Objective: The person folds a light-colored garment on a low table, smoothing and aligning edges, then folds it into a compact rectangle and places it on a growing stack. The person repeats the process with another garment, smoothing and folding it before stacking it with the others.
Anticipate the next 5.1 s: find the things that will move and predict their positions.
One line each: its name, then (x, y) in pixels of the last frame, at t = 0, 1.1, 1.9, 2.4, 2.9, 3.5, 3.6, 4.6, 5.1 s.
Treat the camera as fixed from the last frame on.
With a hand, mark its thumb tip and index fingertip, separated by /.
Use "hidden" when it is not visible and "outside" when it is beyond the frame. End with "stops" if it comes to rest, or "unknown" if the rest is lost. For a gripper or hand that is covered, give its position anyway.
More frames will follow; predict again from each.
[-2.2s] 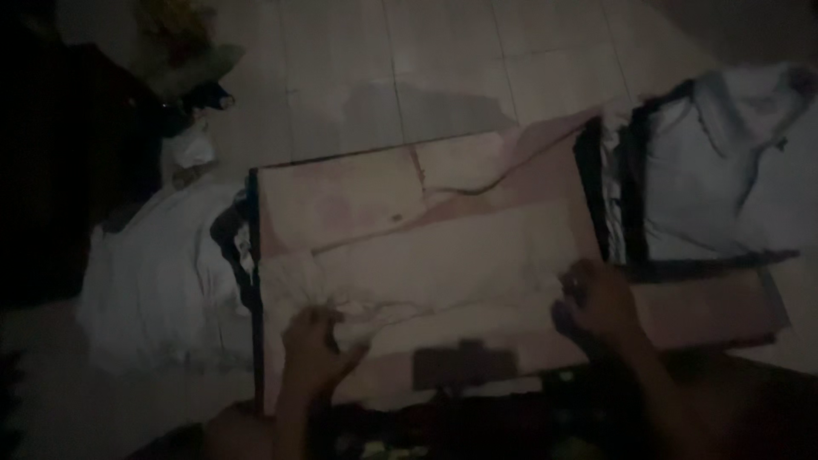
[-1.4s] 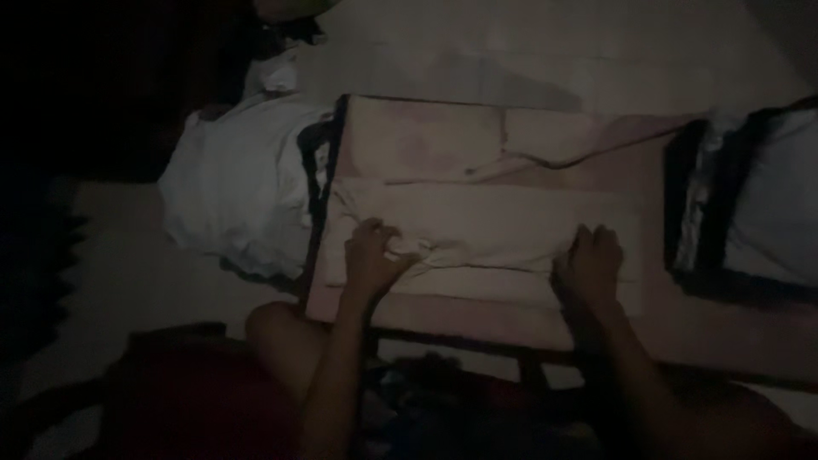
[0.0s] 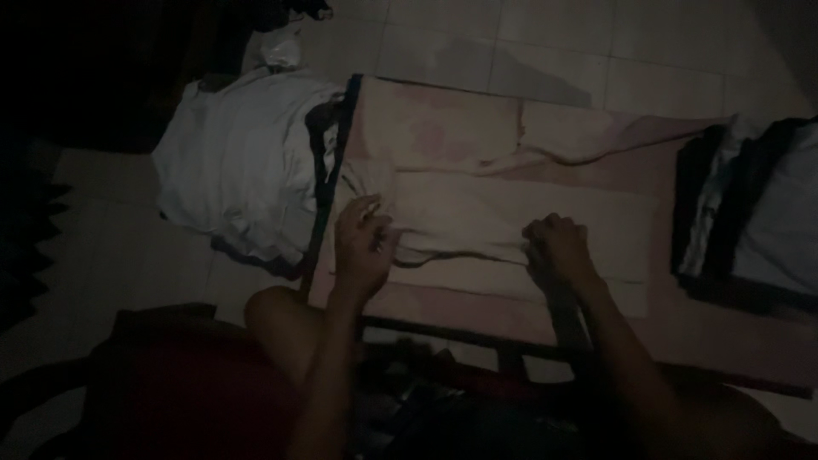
beige long-sleeved shirt: (488, 239) (491, 236) (491, 234) (488, 242) (485, 245) (494, 223) (495, 229) (513, 237) (502, 234)
left hand: (394, 229)/(389, 219) (383, 210)/(386, 210) (375, 184)/(377, 204) (380, 206)/(376, 211) (391, 239)/(389, 222) (360, 178)/(358, 175) (354, 162)/(353, 158) (444, 216)/(444, 212) (419, 264)/(412, 253)
right hand: (524, 245)/(528, 231) (522, 255)/(524, 254) (544, 259)/(538, 258) (449, 220)/(449, 222) (402, 186)/(408, 179) (694, 166)/(669, 164) (696, 179)/(672, 180) (722, 240)/(719, 238) (645, 272)/(660, 276)

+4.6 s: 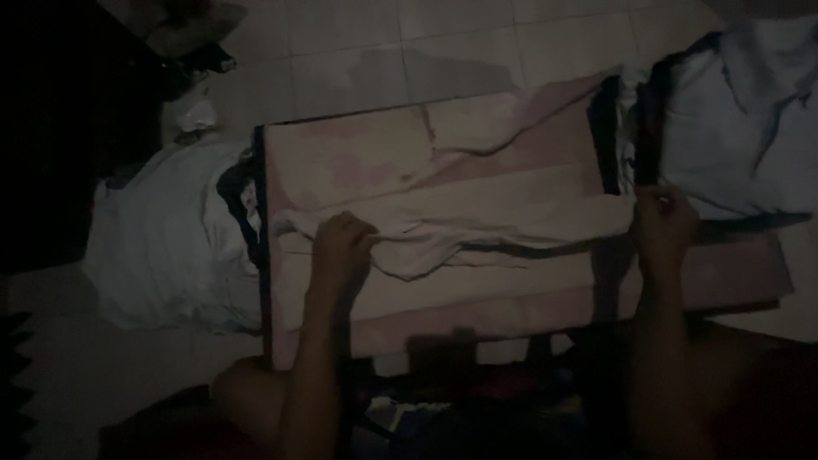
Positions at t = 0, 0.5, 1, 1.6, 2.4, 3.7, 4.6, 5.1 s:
beige long-sleeved shirt: (447, 243) (439, 241) (440, 239) (438, 232) (445, 241) (389, 239) (313, 266) (299, 267)
left hand: (373, 242)/(372, 238) (362, 295)/(353, 286) (306, 232)/(299, 221) (318, 253)/(290, 230) (478, 239)/(474, 204) (423, 190)/(428, 177) (263, 239)/(258, 236) (291, 278)/(253, 252)
right hand: (642, 193)/(641, 191) (587, 239)/(604, 238) (636, 198)/(640, 204) (586, 236)/(595, 220) (582, 253)/(613, 255) (502, 281)/(513, 269) (292, 353)/(294, 325) (302, 272)/(294, 228)

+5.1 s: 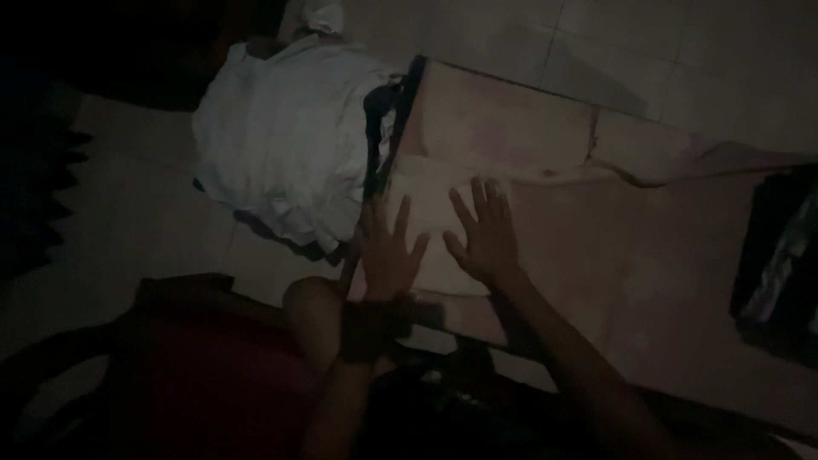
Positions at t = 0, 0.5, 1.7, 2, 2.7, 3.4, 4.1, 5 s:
beige long-sleeved shirt: (437, 226) (437, 221) (572, 281) (581, 255) (578, 258) (583, 257) (577, 249) (568, 251)
left hand: (429, 233)/(406, 195) (393, 251)/(373, 236) (467, 247)/(469, 204) (512, 203)/(499, 201) (533, 259)/(514, 256) (552, 190)/(545, 196) (536, 261)/(527, 258) (535, 252)/(506, 248)
right hand: (442, 232)/(452, 187) (451, 227)/(464, 187) (662, 274)/(648, 240) (645, 263)/(660, 252) (622, 283)/(628, 284) (643, 234)/(652, 235) (622, 271)/(628, 273) (606, 279)/(618, 267)

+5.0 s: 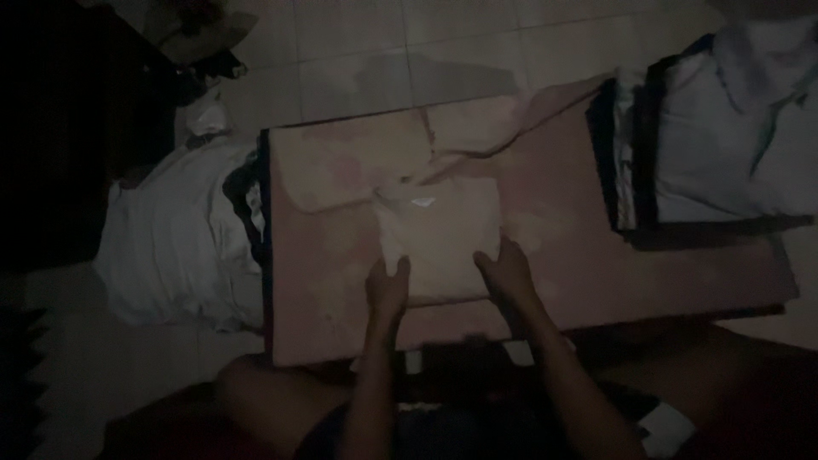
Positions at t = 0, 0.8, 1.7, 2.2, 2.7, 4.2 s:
beige long-sleeved shirt: (440, 243) (656, 225) (751, 152) (759, 159) stops
left hand: (406, 255)/(392, 260) (627, 252)/(613, 224) (747, 170)/(696, 134) (792, 157)/(795, 106) (780, 181)/(748, 134) (318, 346)/(315, 339)
right hand: (476, 255)/(493, 238) (774, 241)/(775, 221) outside outside (806, 157)/outside (351, 333)/(348, 328)

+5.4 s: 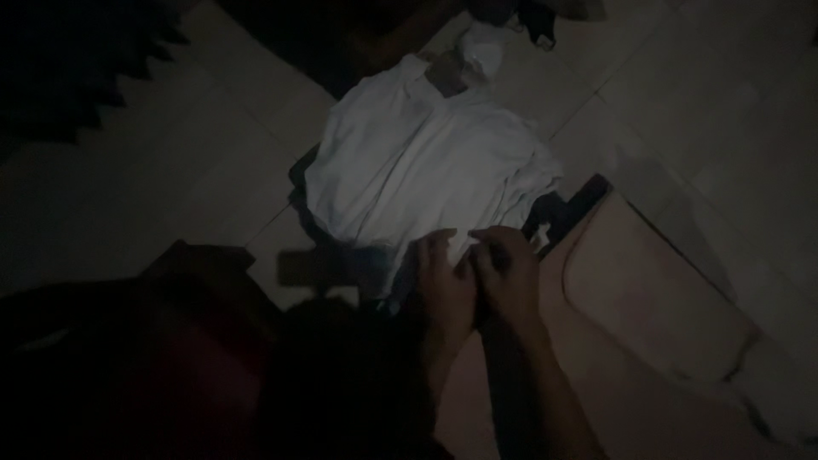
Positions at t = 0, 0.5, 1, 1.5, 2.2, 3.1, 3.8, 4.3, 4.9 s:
white shirt: (419, 172) (427, 172) (443, 202) (507, 280) (649, 452) (624, 446) outside (592, 436) (594, 437)
left hand: (463, 252)/(455, 234) (455, 266)/(446, 240) (517, 338)/(510, 315) outside outside outside outside (640, 447)/(645, 432) outside/(730, 458)
right hand: (481, 246)/(479, 232) (496, 279)/(482, 255) (523, 346)/(539, 292) (698, 440)/(660, 409) outside outside outside outside outside

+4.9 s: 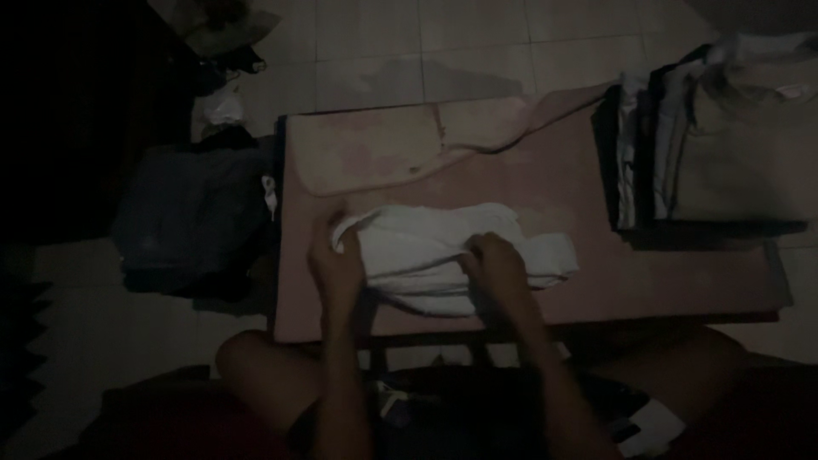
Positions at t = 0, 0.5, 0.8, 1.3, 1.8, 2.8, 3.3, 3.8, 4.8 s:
white shirt: (445, 258) (479, 250) (492, 256) (464, 255) (442, 259) (495, 257) (486, 260) (457, 262) (453, 269)
left hand: (350, 224)/(345, 199) (482, 286)/(473, 268) (439, 293)/(428, 255) (402, 266)/(402, 264) (323, 257)/(323, 257) (431, 295)/(422, 290) (358, 259)/(357, 256) (371, 269)/(366, 256) (363, 248)/(389, 244)
right hand: (460, 258)/(470, 257) (543, 213)/(521, 215) (598, 212)/(583, 198) (542, 241)/(547, 222) (484, 257)/(491, 252) (559, 234)/(545, 239) (601, 232)/(584, 234) (490, 242)/(495, 232) (536, 218)/(538, 217)

